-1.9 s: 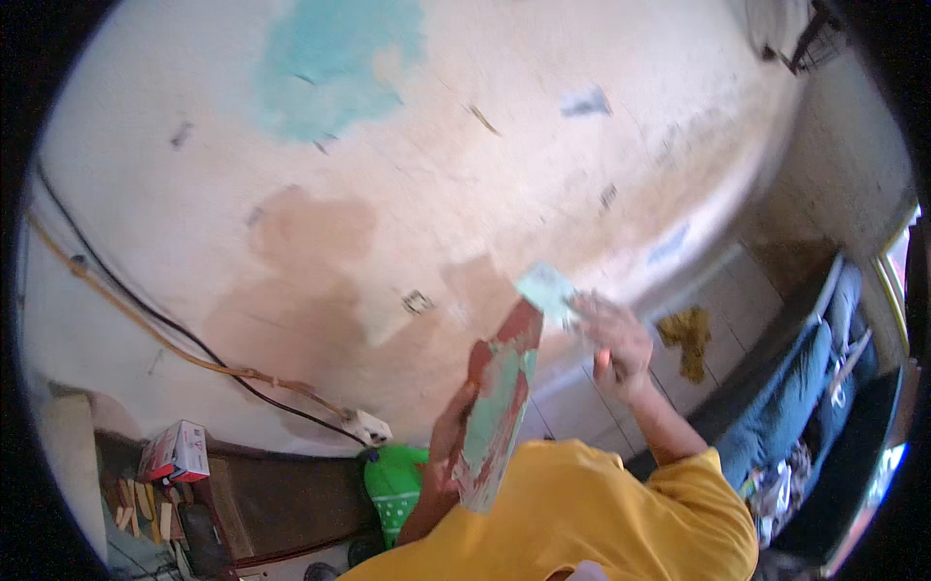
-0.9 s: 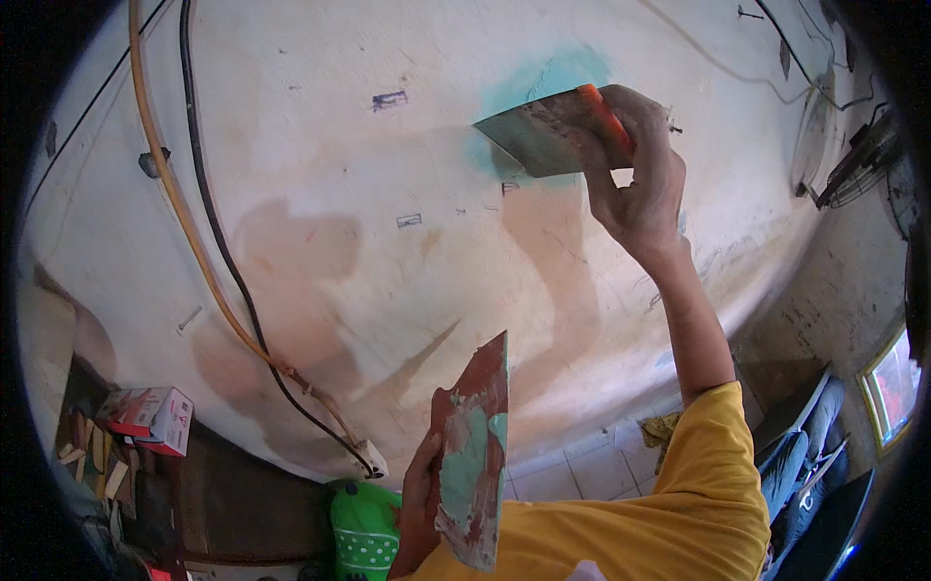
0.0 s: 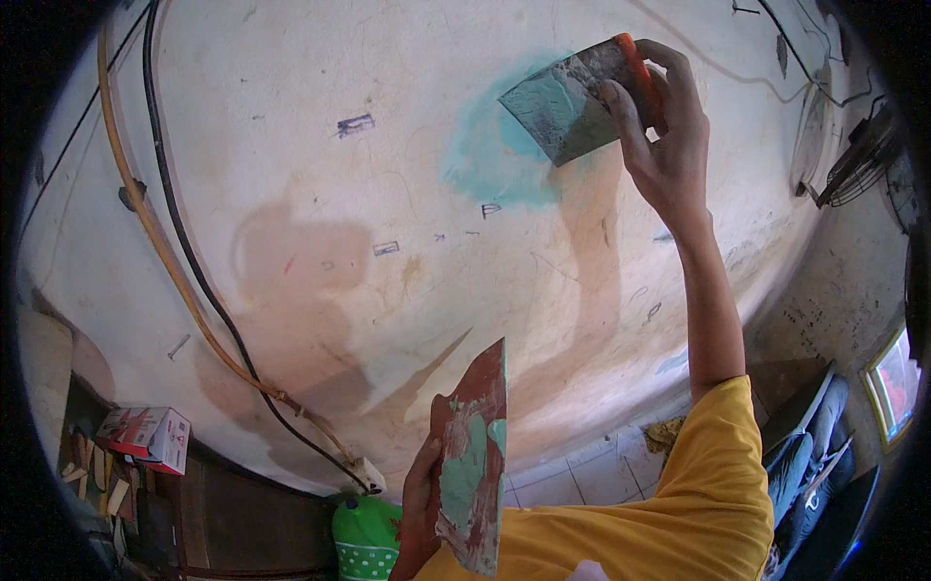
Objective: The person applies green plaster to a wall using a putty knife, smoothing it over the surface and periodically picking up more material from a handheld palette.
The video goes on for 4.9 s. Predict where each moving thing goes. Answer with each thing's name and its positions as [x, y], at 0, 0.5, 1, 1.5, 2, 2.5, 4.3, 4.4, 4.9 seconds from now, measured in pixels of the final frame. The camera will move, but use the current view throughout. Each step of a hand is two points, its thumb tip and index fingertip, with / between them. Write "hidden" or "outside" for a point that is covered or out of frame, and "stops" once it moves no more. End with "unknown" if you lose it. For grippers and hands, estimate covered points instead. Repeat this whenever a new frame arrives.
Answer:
metal putty knife with orange grip: [579, 99] [596, 95] [697, 107] [655, 193] [607, 147] [563, 132] [582, 138] [564, 131] [598, 135]
red palette with green plaster: [470, 459] [474, 458] [469, 462] [463, 464] [473, 463] [480, 469] [455, 476] [451, 473] [455, 461]
left hand: [434, 433]/[451, 418] [442, 436]/[449, 412] [437, 428]/[460, 418] [429, 449]/[453, 433] [440, 434]/[453, 416] [443, 451]/[463, 433] [428, 451]/[454, 442] [424, 439]/[449, 430] [427, 439]/[453, 424]
right hand: [612, 85]/[630, 48] [620, 77]/[640, 58] [721, 121]/[749, 99] [670, 225]/[660, 209] [655, 157]/[619, 156] [604, 124]/[562, 128] [620, 145]/[645, 122] [608, 136]/[631, 107] [637, 137]/[658, 113]

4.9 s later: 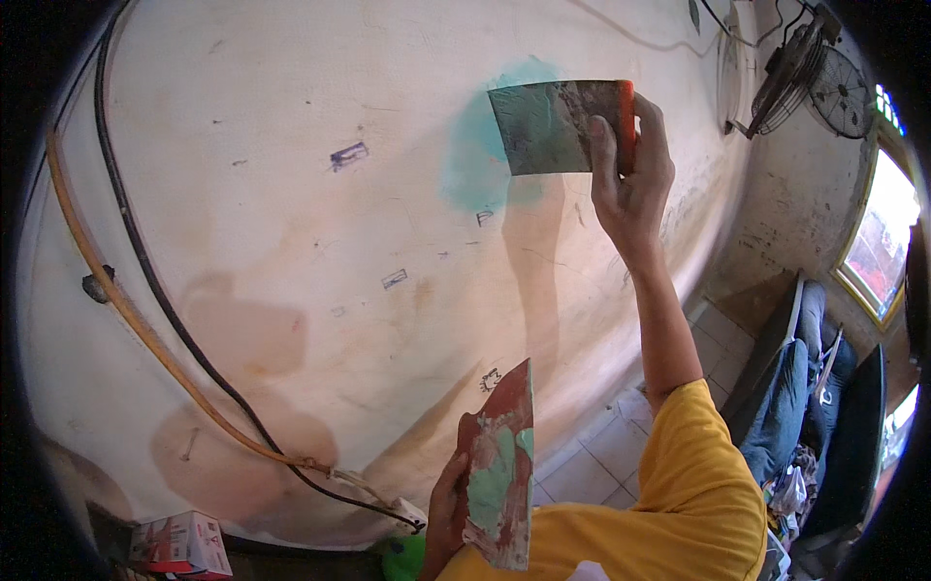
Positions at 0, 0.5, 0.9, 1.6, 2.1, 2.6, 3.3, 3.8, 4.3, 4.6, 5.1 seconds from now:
metal putty knife with orange grip: [561, 126] [563, 128] [672, 121] [546, 110] [509, 158] [503, 172] [532, 246] [521, 141] [585, 146] [633, 187] [554, 219]
red palette with green plaster: [498, 468] hidden hidden [485, 468] [482, 465] [485, 466] [488, 477] [478, 472] [490, 470] [478, 475] [460, 481]
right hand: [598, 121]/[612, 96] [588, 118]/[595, 113] [692, 144]/[719, 130] [566, 146]/[550, 122] [511, 196]/[488, 172] [502, 221]/[475, 196] [568, 274]/[543, 254] [546, 186]/[520, 160] [616, 195]/[603, 170] [641, 207]/[668, 176] [563, 235]/[577, 213]

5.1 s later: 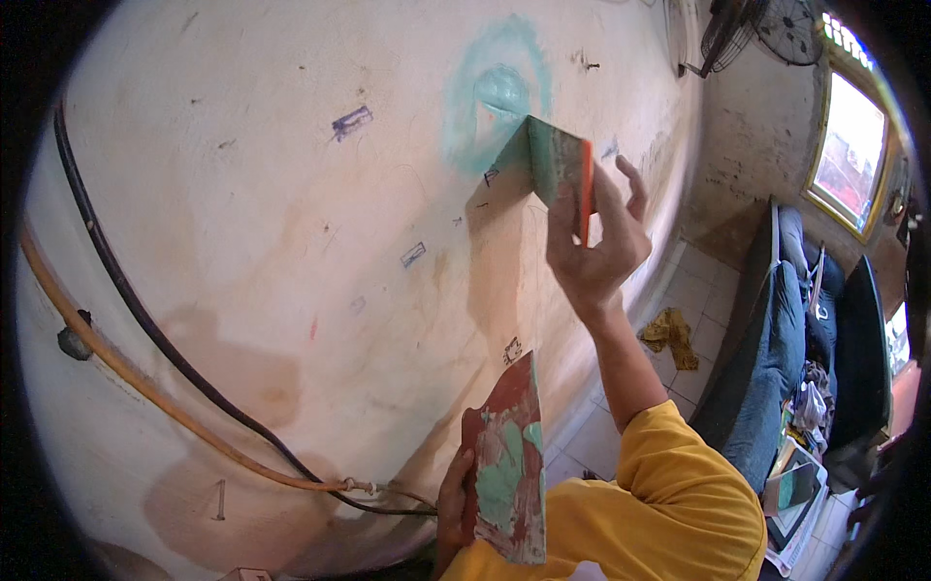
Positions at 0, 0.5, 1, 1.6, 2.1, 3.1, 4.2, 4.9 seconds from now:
metal putty knife with orange grip: [560, 171] [541, 177] [591, 231] [603, 331] [615, 368] [602, 319] [593, 383] [640, 312]
red palette with green plaster: [505, 462] [495, 464] [497, 463] [568, 427] [562, 406] [581, 412] [574, 431] [604, 424]
left hand: [467, 452]/[483, 433] [466, 452]/[484, 433] [467, 448]/[485, 429] [519, 421]/[541, 392] [531, 416]/[534, 392] [548, 399]/[544, 383] [541, 435]/[540, 409] [561, 424]/[550, 407]
right hand: [571, 185]/[581, 162] [561, 203]/[563, 164] [618, 246]/[634, 215] [665, 354]/[613, 349] [665, 377]/[629, 376] [616, 296]/[607, 313] [605, 357]/[594, 369] [616, 318]/[628, 334]

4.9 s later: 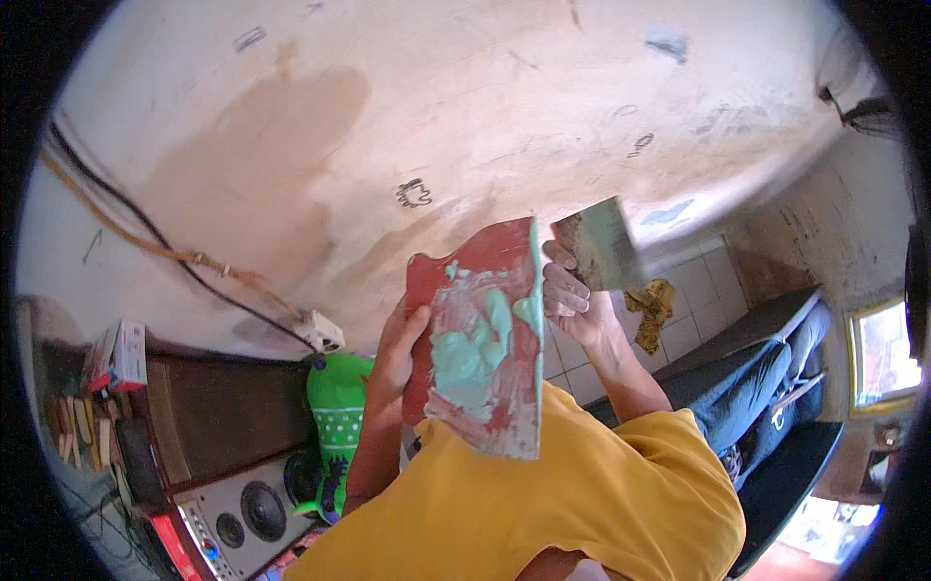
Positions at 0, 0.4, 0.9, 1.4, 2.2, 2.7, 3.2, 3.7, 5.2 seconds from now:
metal putty knife with orange grip: [598, 247] [520, 268] [585, 242] [573, 224] [556, 238] [534, 283] [515, 353] [581, 178] outside
red palette with green plaster: [477, 337] [468, 335] [456, 328] [448, 346] [442, 353] [447, 343] [441, 345] [395, 341] [416, 314]
left hand: [427, 305]/[437, 281] [417, 310]/[425, 286] [398, 308]/[406, 282] [400, 303]/[412, 279] [406, 300]/[420, 283] [416, 297]/[433, 286] [413, 313]/[427, 309] [353, 333]/[363, 311] [366, 296]/[394, 285]
right hand: [568, 234]/[565, 259] [530, 245]/[508, 254] [551, 253]/[563, 270] [592, 189]/[579, 180] [560, 202]/[548, 190] [533, 250]/[523, 238] [511, 319]/[497, 310] [624, 176]/[610, 142] outside

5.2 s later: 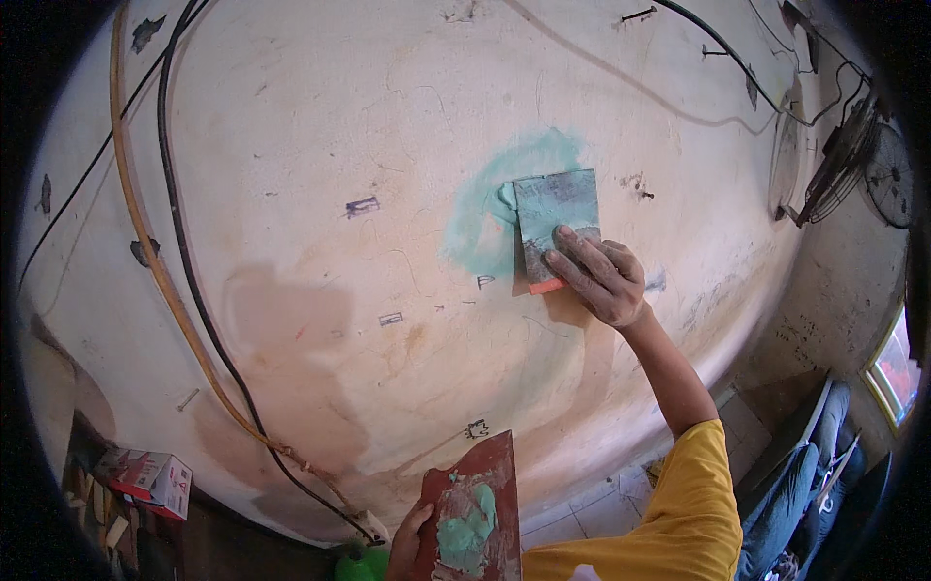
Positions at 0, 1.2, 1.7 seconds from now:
metal putty knife with orange grip: [559, 228] [614, 235] [584, 235]
red palette with green plaster: [471, 516] [475, 520] [422, 523]
left hand: [429, 501]/[450, 494] [430, 503]/[442, 483] [377, 497]/[395, 483]
right hand: [566, 268]/[554, 250] [622, 259]/[638, 227] [589, 255]/[599, 232]

